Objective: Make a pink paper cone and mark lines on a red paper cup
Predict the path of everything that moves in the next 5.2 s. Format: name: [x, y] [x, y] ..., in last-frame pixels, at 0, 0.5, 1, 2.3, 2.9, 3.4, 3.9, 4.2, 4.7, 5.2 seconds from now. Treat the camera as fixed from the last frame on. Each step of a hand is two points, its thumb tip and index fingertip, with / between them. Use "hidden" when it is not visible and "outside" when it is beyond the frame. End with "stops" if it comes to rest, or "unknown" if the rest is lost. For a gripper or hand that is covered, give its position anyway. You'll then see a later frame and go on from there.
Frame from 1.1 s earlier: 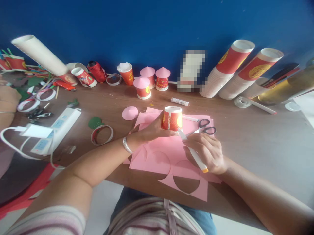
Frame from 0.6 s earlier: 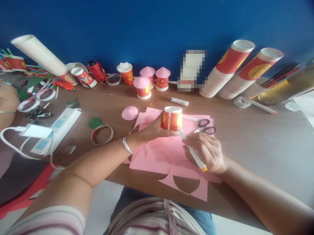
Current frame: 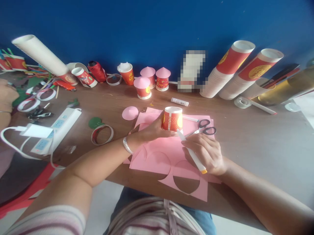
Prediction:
white craft knife with orange end: [192, 153] [191, 152] [190, 153] [196, 148] [194, 149] [191, 151] [190, 153] [194, 153] [190, 152] [189, 152]
left hand: [182, 134]/[179, 122] [181, 135]/[177, 121] [181, 135]/[178, 121] [181, 132]/[176, 124] [179, 130]/[181, 112] [179, 130]/[180, 109] [181, 133]/[181, 115] [179, 131]/[178, 122] stops

